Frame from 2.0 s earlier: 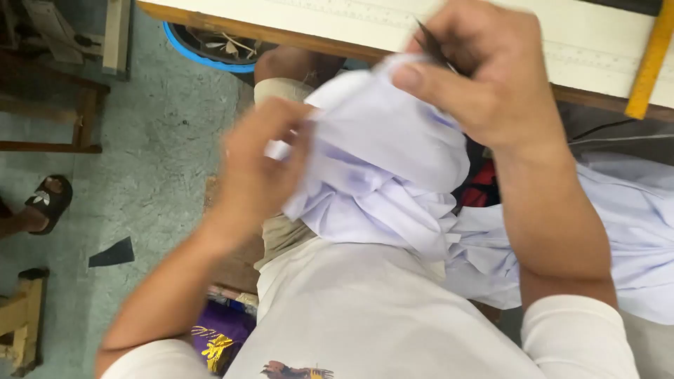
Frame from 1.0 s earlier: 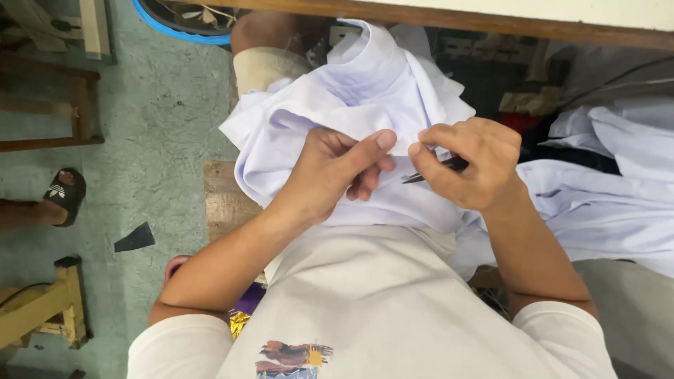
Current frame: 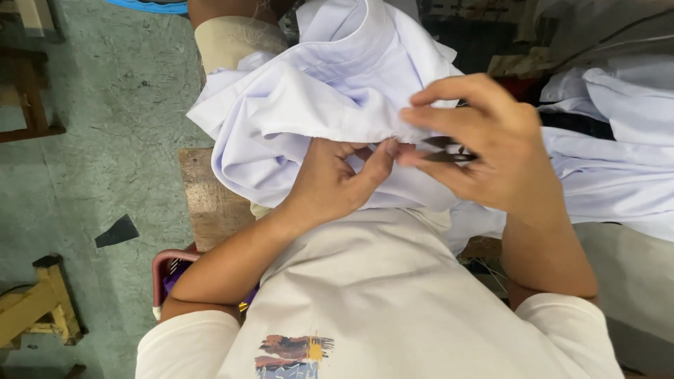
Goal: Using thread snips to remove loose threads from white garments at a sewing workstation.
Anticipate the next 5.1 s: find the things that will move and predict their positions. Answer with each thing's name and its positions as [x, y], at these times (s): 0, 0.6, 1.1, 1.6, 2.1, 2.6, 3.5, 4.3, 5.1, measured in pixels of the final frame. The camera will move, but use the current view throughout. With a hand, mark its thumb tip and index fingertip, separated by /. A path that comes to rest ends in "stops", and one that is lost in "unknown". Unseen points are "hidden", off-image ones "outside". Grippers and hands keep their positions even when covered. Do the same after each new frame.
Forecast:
white collared shirt: [332, 111] [332, 103] [334, 106] [339, 102] [337, 100] [336, 102] [330, 134] [326, 119] [338, 116]
black thread snips: [451, 151] [511, 115] [476, 91] [455, 125] [416, 123] [433, 138] [454, 134] [534, 80] [543, 30]
left hand: [392, 145]/[411, 148] [356, 127]/[375, 153] [383, 149]/[377, 151] [366, 116]/[367, 104] [361, 117]/[366, 103] [354, 112]/[371, 108] [349, 112]/[354, 98] [409, 99]/[389, 56] [261, 146]/[270, 152]
right hand: [399, 157]/[406, 116] [474, 101]/[478, 105] [436, 79]/[434, 87] [423, 109]/[438, 85] [391, 117]/[400, 115] [365, 147]/[395, 93] [407, 123]/[405, 132] [491, 46]/[494, 60] [479, 34]/[481, 40]

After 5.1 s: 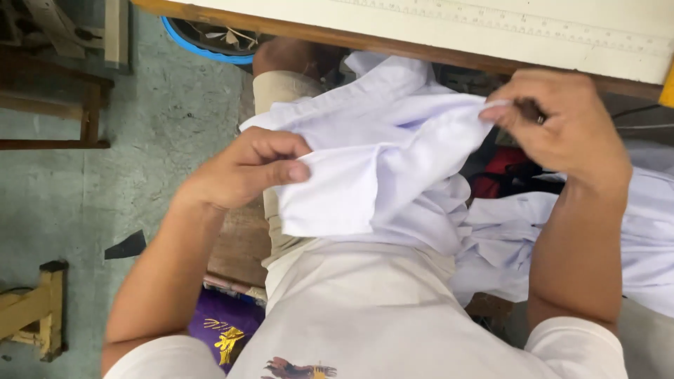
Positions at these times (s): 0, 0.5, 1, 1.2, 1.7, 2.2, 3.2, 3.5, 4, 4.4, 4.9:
white collared shirt: [369, 158] [367, 157] [373, 157] [380, 158] [376, 158] [375, 155] [376, 154] [376, 148] [383, 155] stops
black thread snips: [535, 112] [514, 147] [467, 168] [558, 167] [555, 146] [605, 158] [601, 148] [623, 157] [565, 156] [524, 154] [478, 153]
yellow ruler: [669, 88] [669, 88] [669, 88] [669, 88] [669, 88] [669, 88] [669, 88] [669, 88] [669, 88] [669, 88] [627, 50]
left hand: [306, 173]/[311, 179] [363, 132]/[356, 116] [408, 187]/[410, 119] [425, 146]/[417, 138] [411, 169]/[411, 126] [332, 133]/[332, 121] [338, 151]/[340, 150] [354, 167]/[353, 153] [417, 148]/[409, 147] [358, 153]/[348, 149] [353, 139]/[349, 135]
right hand: [485, 109]/[486, 114] [471, 142]/[484, 150] [424, 160]/[432, 158] [499, 148]/[511, 150] [545, 128]/[514, 152] [575, 130]/[569, 173] [573, 122]/[569, 144] [595, 125]/[586, 150] [659, 137]/[629, 171] unknown

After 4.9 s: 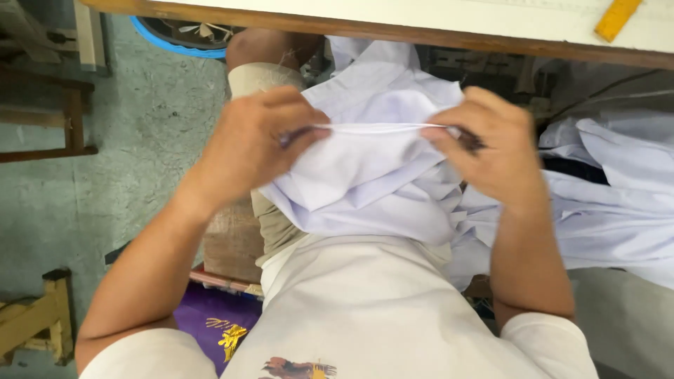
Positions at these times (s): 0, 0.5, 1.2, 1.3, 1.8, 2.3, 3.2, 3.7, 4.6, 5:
white collared shirt: [363, 147] [330, 151] [328, 173] [330, 160] [337, 162] [335, 157] [356, 146] [353, 141] [350, 138] [347, 137]
black thread snips: [467, 138] [440, 118] [543, 121] [509, 126] [374, 120] [441, 129] [494, 95] [421, 141] [421, 146] [427, 159]
left hand: [332, 131]/[328, 128] [173, 228]/[167, 206] [267, 158]/[281, 150] [236, 162]/[233, 164] [315, 153]/[318, 142] [365, 141]/[368, 131] [403, 121]/[404, 122] [390, 126]/[391, 112] [403, 143]/[400, 130] [399, 143]/[398, 137]
right hand: [425, 128]/[429, 122] [406, 117]/[406, 112] [483, 104]/[484, 99] [469, 118]/[466, 112] [360, 125]/[355, 114] [409, 128]/[408, 109] [463, 86]/[463, 86] [408, 140]/[414, 126] [412, 142]/[420, 126] [415, 155]/[426, 136]

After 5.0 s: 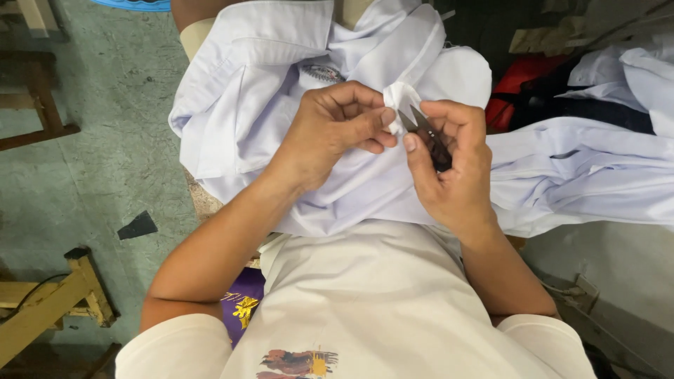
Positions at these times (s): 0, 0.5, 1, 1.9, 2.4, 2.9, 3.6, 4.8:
black thread snips: [428, 137] [427, 135] [423, 131] [423, 131] [422, 133] [425, 135] [421, 130] [477, 117]
left hand: [391, 119]/[391, 108] [400, 123]/[400, 107] [404, 126]/[401, 107] [401, 124]/[403, 118] [402, 121]/[403, 117] [405, 122]/[404, 118] [402, 125]/[407, 120] [404, 146]/[394, 137]
right hand: [412, 133]/[426, 107] [415, 132]/[427, 114] [413, 125]/[420, 109] [411, 128]/[422, 109] [411, 130]/[420, 112] [412, 134]/[427, 115] [411, 127]/[422, 112] [441, 124]/[448, 124]

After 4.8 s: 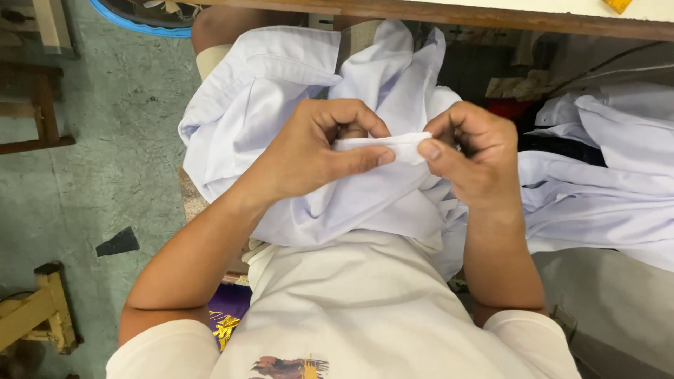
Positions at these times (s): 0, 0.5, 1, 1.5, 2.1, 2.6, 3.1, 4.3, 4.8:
white collared shirt: [321, 137] [319, 134] [312, 130] [299, 131] [301, 132] [311, 131] [322, 133] [311, 135] [310, 135]
black thread snips: [453, 137] [439, 110] [433, 105] [429, 107] [464, 112] [426, 144] [419, 136] [415, 127] [412, 126]
left hand: [392, 156]/[384, 148] [401, 126]/[406, 114] [407, 118]/[417, 116] [403, 119]/[413, 126] [403, 131]/[409, 123] [360, 155]/[356, 144] [390, 137]/[392, 132] [390, 129]/[394, 128] [389, 127]/[394, 128]
right hand: [423, 141]/[430, 142] [451, 103]/[442, 98] [440, 100]/[437, 91] [429, 107]/[427, 92] [425, 125]/[430, 91] [396, 150]/[399, 155] [422, 133]/[426, 121] [418, 123]/[421, 117] [417, 122]/[419, 116]

